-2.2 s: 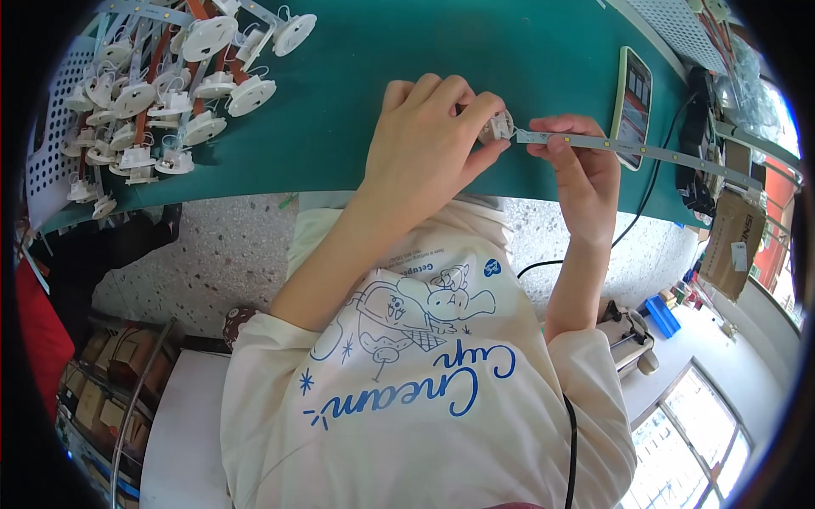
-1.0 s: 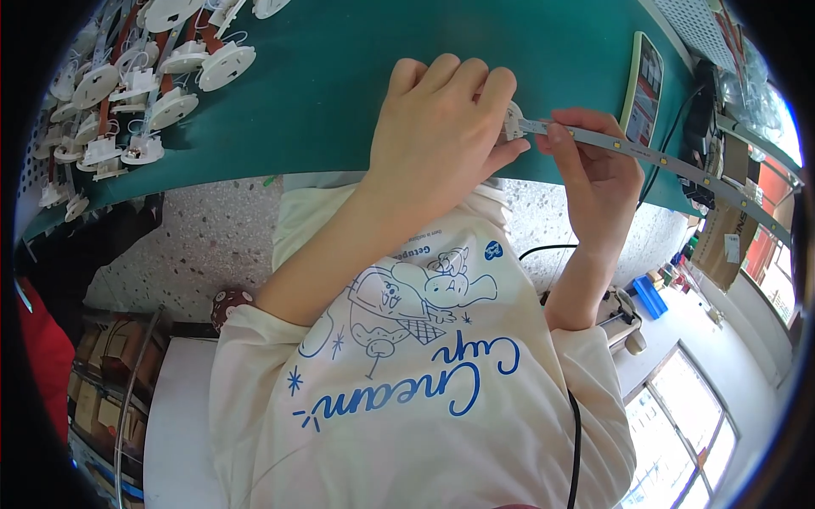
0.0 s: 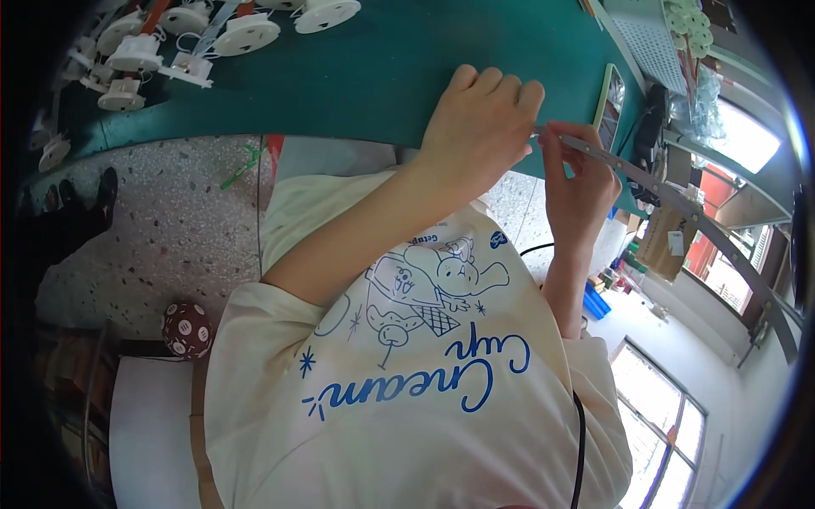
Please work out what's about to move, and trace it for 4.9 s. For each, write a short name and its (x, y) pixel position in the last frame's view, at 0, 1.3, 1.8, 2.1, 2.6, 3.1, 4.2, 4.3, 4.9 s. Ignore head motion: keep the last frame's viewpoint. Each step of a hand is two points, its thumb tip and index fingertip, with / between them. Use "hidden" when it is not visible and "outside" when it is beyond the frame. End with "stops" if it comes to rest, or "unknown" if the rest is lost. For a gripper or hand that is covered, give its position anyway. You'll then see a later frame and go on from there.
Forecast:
LED strip with round white base: (652, 186) (652, 176) (636, 154) (642, 157) (585, 82) outside (559, 17) (592, 40) outside
left hand: (517, 140)/(518, 109) (513, 141)/(515, 110) (508, 141)/(512, 111) (505, 140)/(511, 110) (500, 128)/(500, 102) (447, 57)/(435, 37) (448, 75)/(460, 17) (448, 75)/(460, 18) (436, 49)/(432, 28)
right hand: (547, 131)/(551, 126) (544, 132)/(548, 125) (535, 129)/(538, 123) (536, 124)/(539, 123) (519, 111)/(522, 89) outside (469, 49)/(468, 30) (469, 50)/(469, 30) outside

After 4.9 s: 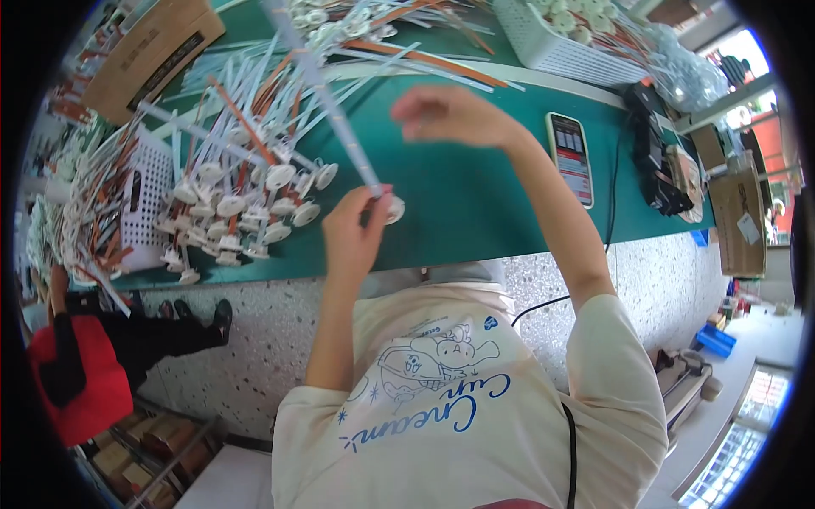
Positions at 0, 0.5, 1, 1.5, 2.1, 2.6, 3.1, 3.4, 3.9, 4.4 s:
LED strip with round white base: hidden hidden hidden (443, 65) (510, 42) (529, 128) (520, 127) (524, 128) (530, 137) (527, 151)
orange-backed LED strip: (427, 59) (429, 65) (432, 71) (422, 68) (382, 100) stops
left hand: (386, 201)/(380, 187) (297, 150)/(276, 116) (368, 161)/(371, 135) (293, 114)/(310, 86) (349, 111)/(325, 64) (438, 203)/(432, 180) (439, 210)/(426, 192) (444, 215)/(426, 190) (449, 227)/(430, 191) (432, 221)/(437, 189)
right hand: (421, 135)/(407, 115) (472, 72)/(473, 65) (458, 102)/(457, 88) (482, 81)/(474, 78) (606, 77)/(597, 66) (592, 89)/(586, 70) (463, 151)/(474, 120) (459, 175)/(452, 171) (470, 180)/(469, 175) (466, 190)/(472, 180)

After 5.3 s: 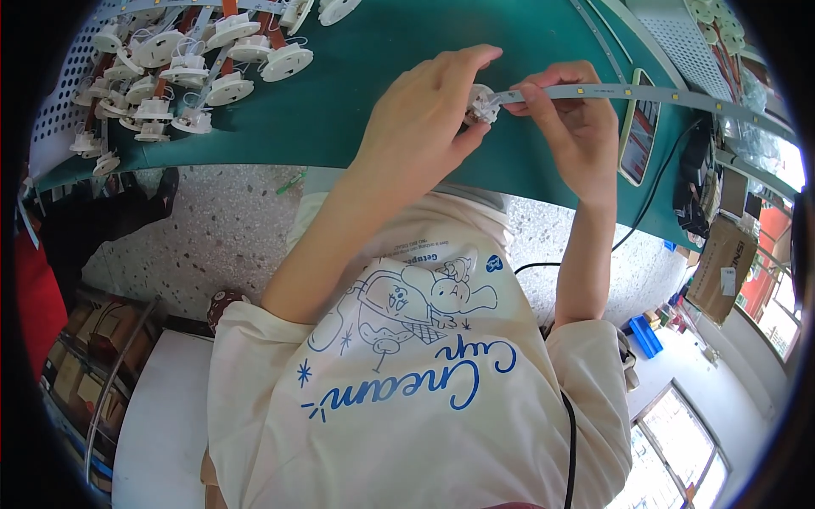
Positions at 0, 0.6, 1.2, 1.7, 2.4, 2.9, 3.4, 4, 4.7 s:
LED strip with round white base: (628, 93) (629, 104) (631, 94) (643, 92) (634, 53) hidden hidden hidden hidden
LED strip with round white base: (596, 33) (596, 33) (596, 33) (596, 33) (596, 33) outside outside (691, 64) (636, 46)
left hand: (478, 121)/(493, 59) (481, 120)/(494, 71) (482, 117)/(495, 71) (488, 116)/(498, 69) (477, 117)/(485, 78) unknown
right hand: (527, 91)/(537, 80) (524, 96)/(534, 85) (507, 96)/(523, 84) (504, 95)/(517, 92) (481, 104)/(487, 87) (550, 1)/outside (617, 6)/(616, 0) (626, 69)/(656, 63) (572, 87)/(575, 75)

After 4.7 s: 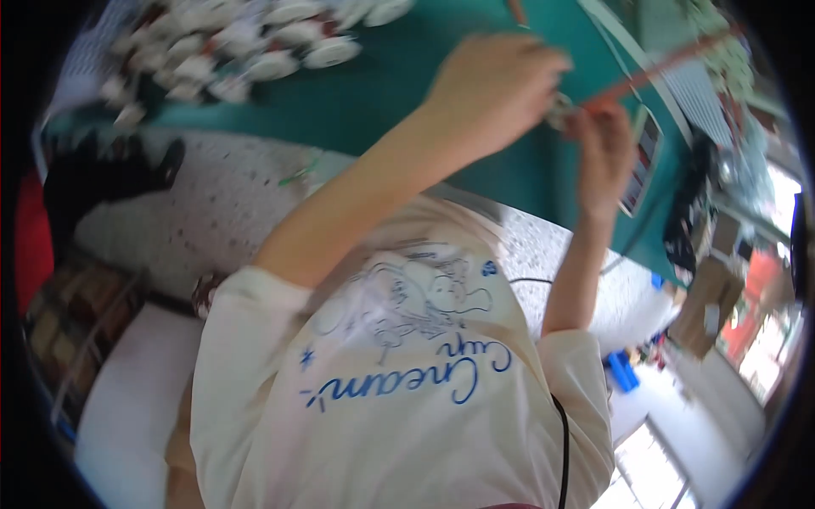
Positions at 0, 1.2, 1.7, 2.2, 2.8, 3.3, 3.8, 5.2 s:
LED strip with round white base: (637, 80) (651, 116) (640, 142) (639, 177) (641, 180) (638, 176) (637, 188) outside
LED strip with round white base: (611, 48) (611, 48) (611, 48) (611, 48) (611, 48) (611, 48) (611, 48) (565, 4)
left hand: (551, 91)/(558, 71) (462, 255)/(472, 250) (519, 146)/(533, 115) (509, 167)/(516, 132) (514, 173)/(516, 135) (516, 173)/(518, 134) (517, 171)/(519, 133) outside
right hand: (577, 114)/(581, 103) (592, 138)/(601, 123) (568, 139)/(571, 126) (563, 148)/(559, 139) (548, 158)/(551, 151) (547, 157)/(550, 151) (547, 162)/(553, 154) (570, 17)/(568, 7)

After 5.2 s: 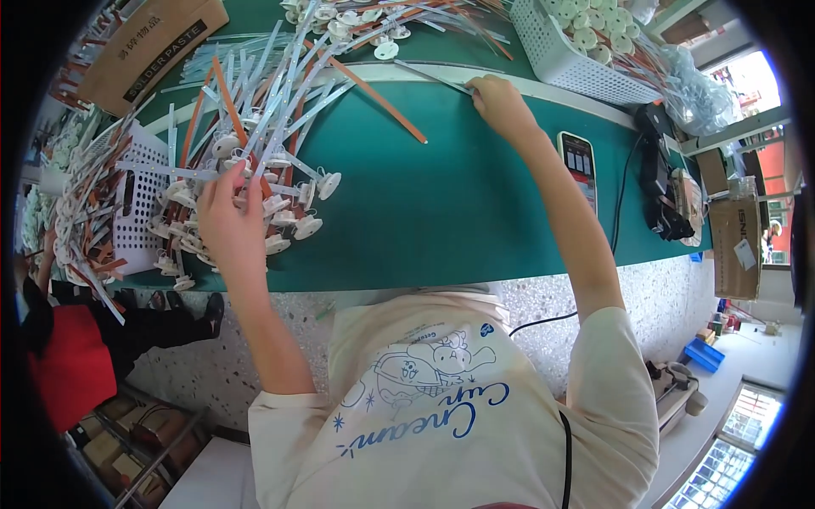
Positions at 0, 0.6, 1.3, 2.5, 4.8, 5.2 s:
LED strip with round white base: (461, 88) (523, 73) (541, 183) (524, 148) (527, 159) (515, 148)
left hand: (260, 183)/(246, 166) (427, 206)/(402, 157) (458, 215)/(455, 191) (440, 216)/(438, 177) (450, 208)/(438, 168) (447, 203)/(432, 165)
right hand: (473, 94)/(470, 85) (557, 71)/(551, 61) (511, 180)/(522, 163) (467, 190)/(468, 179) (472, 191)/(470, 179) (460, 192)/(457, 182)

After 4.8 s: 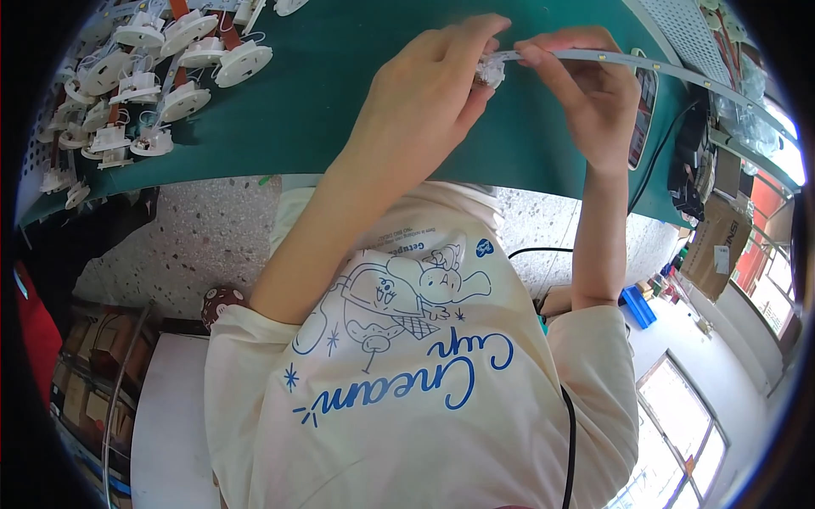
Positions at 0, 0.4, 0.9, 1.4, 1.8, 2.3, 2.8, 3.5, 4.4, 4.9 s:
LED strip with round white base: (630, 61) (625, 40) (617, 26) (625, 50) (646, 77) (670, 82) (642, 13) (646, 76) (677, 63) outside
left hand: (499, 72)/(518, 6) (491, 62)/outside (504, 74)/(516, 6) (496, 69)/(512, 16) (484, 79)/(501, 24) (488, 97)/(493, 29) (474, 79)/(478, 35) (476, 74)/(482, 19) (490, 73)/(502, 12) (337, 50)/(303, 6)
right hand: (529, 59)/(533, 43) (521, 55)/(524, 39) (518, 54)/(517, 38) (520, 54)/(519, 44) (514, 66)/(517, 54) (497, 78)/(497, 63) (503, 37)/(504, 36) (502, 41)/(502, 34) (517, 48)/(517, 41) outside

